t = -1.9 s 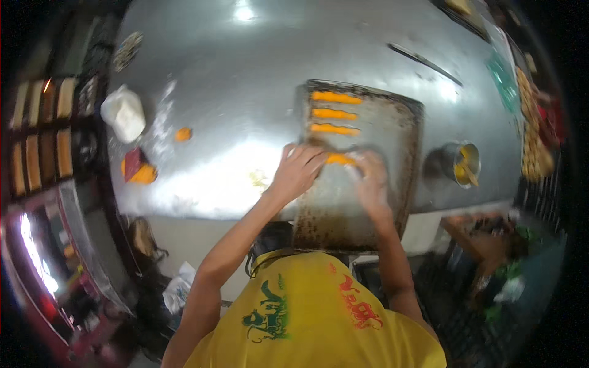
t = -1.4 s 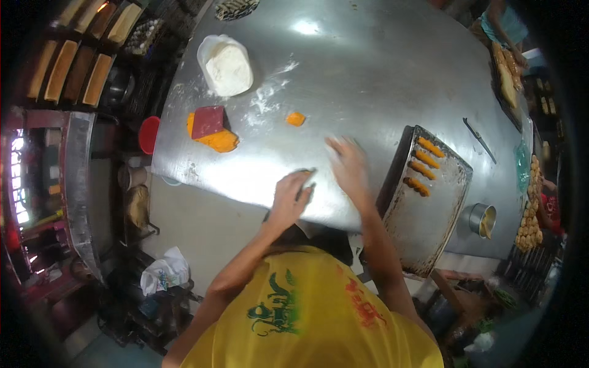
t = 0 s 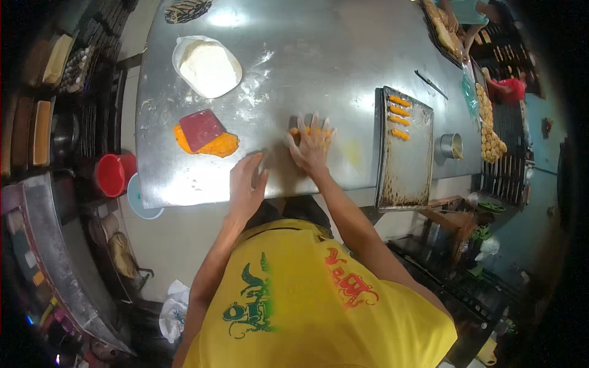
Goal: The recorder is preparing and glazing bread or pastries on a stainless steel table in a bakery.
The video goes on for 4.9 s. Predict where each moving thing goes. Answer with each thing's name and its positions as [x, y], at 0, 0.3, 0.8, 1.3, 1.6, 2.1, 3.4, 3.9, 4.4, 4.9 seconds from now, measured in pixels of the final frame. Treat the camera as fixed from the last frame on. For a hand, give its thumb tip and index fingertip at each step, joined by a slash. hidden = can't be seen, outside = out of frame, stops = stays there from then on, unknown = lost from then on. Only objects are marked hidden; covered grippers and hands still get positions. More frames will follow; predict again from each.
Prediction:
small orange dough piece: [311, 132] [305, 142] [394, 146] [400, 146] stops
red dough scraper: [202, 129] [202, 129] [202, 129] [202, 129] [202, 129] [176, 108] [180, 113] stops
large orange dough: [212, 144] [212, 144] [212, 144] [212, 144] [212, 144] [203, 142] [273, 143] [294, 147] [277, 131] [287, 145]
left hand: [264, 172]/[259, 155] [290, 150]/[290, 134] [381, 148]/[386, 141] [330, 169]/[332, 155] [235, 183]/[226, 171] [211, 167]/[203, 154] [297, 151]/[284, 134] [294, 145]/[285, 128] [281, 138]/[275, 126] [288, 144]/[282, 126]
right hand: [286, 145]/[299, 122] [308, 151]/[312, 132] [395, 150]/[396, 144] [377, 159]/[376, 153] [240, 145]/[235, 131] [187, 100]/[193, 102] [204, 76]/[201, 64] [315, 129]/[321, 119] [282, 131]/[287, 126] [292, 129]/[293, 121]

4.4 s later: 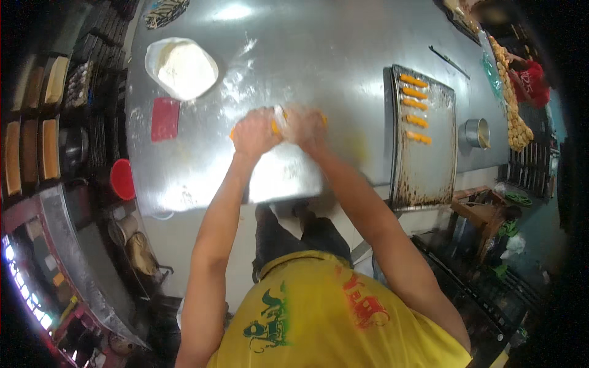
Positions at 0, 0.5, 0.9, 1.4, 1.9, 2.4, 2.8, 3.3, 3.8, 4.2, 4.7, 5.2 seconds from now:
large orange dough: [278, 125] [290, 141] [294, 171] [281, 141] [280, 123] [280, 108] [285, 126] [293, 145] [299, 135] [299, 176] [292, 146] [292, 125]
left hand: [281, 134]/[274, 120] [290, 140]/[281, 120] [302, 189]/[298, 167] [293, 147]/[284, 125] [290, 127]/[265, 104] [260, 97]/[252, 78] [272, 117]/[266, 99] [270, 161]/[257, 143] [286, 150]/[270, 129] [282, 187]/[258, 166] [274, 153]/[260, 131] [285, 105]/[280, 83]
right hand: [283, 126]/[289, 119] [294, 123]/[295, 113] [305, 184]/[302, 162] [309, 142]/[310, 117] [318, 118]/[328, 95] [272, 85]/[278, 59] [282, 121]/[285, 96] [317, 146]/[321, 129] [318, 135]/[328, 113] [321, 183]/[325, 162] [312, 143]/[318, 120] [297, 102]/[306, 78]

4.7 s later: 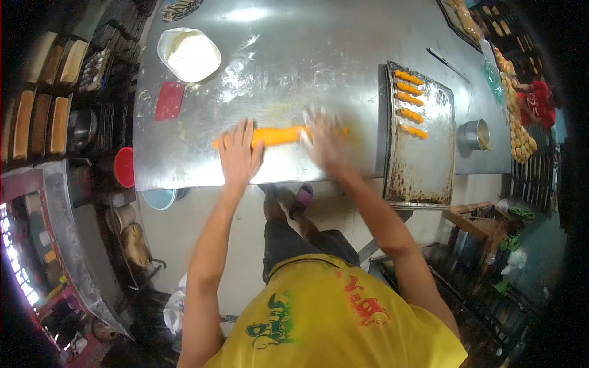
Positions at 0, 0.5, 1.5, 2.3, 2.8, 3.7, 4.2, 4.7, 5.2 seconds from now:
large orange dough: [281, 135] [282, 115] [284, 153] [280, 111] [298, 151] [244, 151] [250, 152] [239, 156] [236, 156]
orange dough chunk: hidden hidden hidden hidden hidden hidden hidden [305, 111] [299, 86]
left hand: [262, 140]/[250, 120] [275, 95]/[271, 74] [259, 164]/[251, 145] [236, 112]/[231, 95] [263, 166]/[252, 149] [308, 165]/[305, 159] [303, 159]/[302, 139] [302, 157]/[295, 135] [296, 160]/[294, 150]
right hand: [301, 134]/[307, 111] [287, 93]/[296, 71] [266, 165]/[266, 140] [289, 91]/[298, 71] [341, 161]/[336, 140] [307, 161]/[311, 152] [306, 157]/[305, 143] [309, 152]/[312, 133] [291, 163]/[297, 152]

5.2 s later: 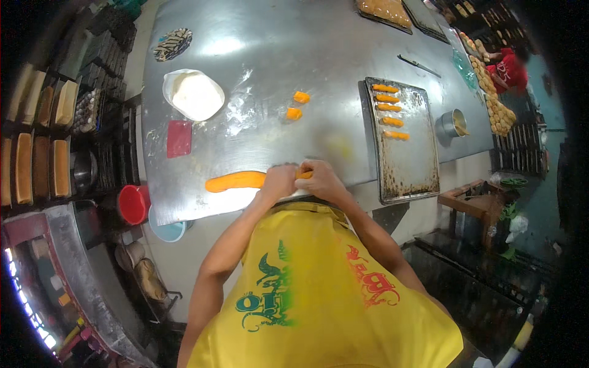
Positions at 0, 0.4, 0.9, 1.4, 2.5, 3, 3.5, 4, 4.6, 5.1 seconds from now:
large orange dough: [250, 179] [253, 177] [263, 182] [268, 178] [272, 177] [274, 176] [284, 174] [294, 175] [294, 171] [307, 167]
orange dough chunk: [305, 173] [304, 123] stops
orange dough chunk: hidden hidden [323, 152] [312, 106] stops
orange dough chunk: hidden hidden hidden hidden [311, 141] [273, 123] stops
left hand: [302, 176]/[298, 167] [301, 176]/[298, 157] [313, 172]/[303, 162] [311, 177]/[308, 168] [319, 167]/[308, 153] [315, 176]/[313, 164] [320, 174]/[309, 151] [320, 175]/[312, 166] [316, 175]/[310, 158] [322, 166]/[313, 161]
right hand: [300, 178]/[303, 169] [300, 172]/[299, 160] [325, 162]/[323, 149] [309, 170]/[309, 160] [325, 161]/[323, 147] [312, 169]/[313, 162] [322, 168]/[317, 153] [318, 174]/[318, 166] [315, 169]/[316, 157] [333, 171]/[329, 165]

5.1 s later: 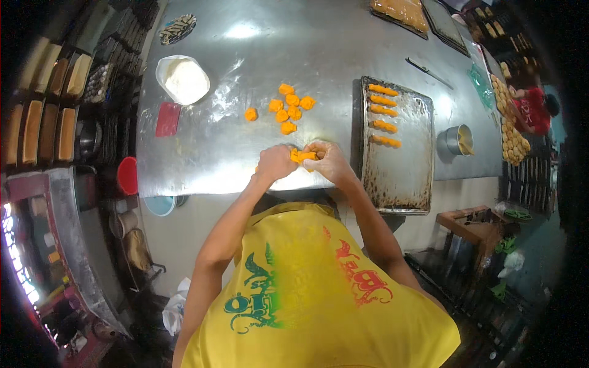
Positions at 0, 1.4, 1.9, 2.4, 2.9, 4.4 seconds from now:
large orange dough: [281, 161] [292, 172] [268, 170] [274, 168] [275, 171] [272, 174]
left hand: [299, 162]/[292, 157] [302, 180]/[297, 168] [281, 175]/[269, 169] [277, 182]/[277, 170] [288, 184]/[282, 152] [271, 187]/[270, 176]
right hand: [302, 168]/[301, 162] [294, 176]/[297, 161] [280, 179]/[283, 167] [268, 175]/[272, 166] [280, 177]/[288, 158] [264, 179]/[272, 169]

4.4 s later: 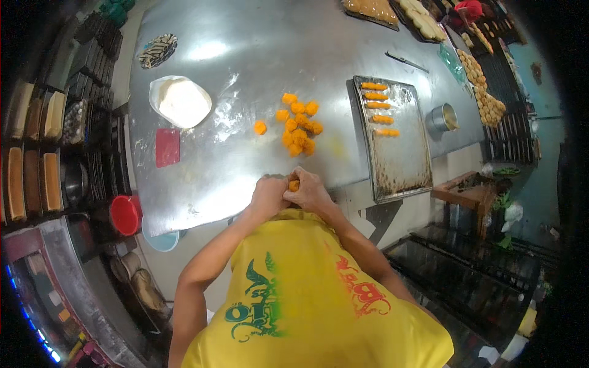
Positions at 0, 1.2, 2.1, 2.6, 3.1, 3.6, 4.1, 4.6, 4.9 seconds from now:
large orange dough: [293, 185] [281, 150] [256, 162] [269, 161] [277, 155] [286, 150] [273, 145] [259, 140] [267, 143]
orange dough chunk: [289, 98] [289, 98] [278, 99] [275, 97] [276, 95] [282, 93] stops
orange dough chunk: [283, 115] [283, 115] [283, 115] [283, 115] [283, 115] [283, 115] [284, 114] [300, 81] [302, 93]
left hand: [293, 197]/[290, 187] [284, 147]/[280, 144] [260, 156]/[257, 157] [265, 159]/[267, 159] [267, 166]/[273, 165] [277, 145]/[282, 149] [235, 156]/[238, 155] [255, 139]/[261, 141] [262, 142]/[267, 143]
right hand: [288, 191]/[292, 179] [291, 145]/[286, 137] [281, 97]/[278, 90] [293, 101]/[287, 94] [279, 100]/[273, 92] [288, 149]/[281, 140] [289, 120]/[288, 112] [304, 79]/[299, 76] [313, 92]/[310, 87]

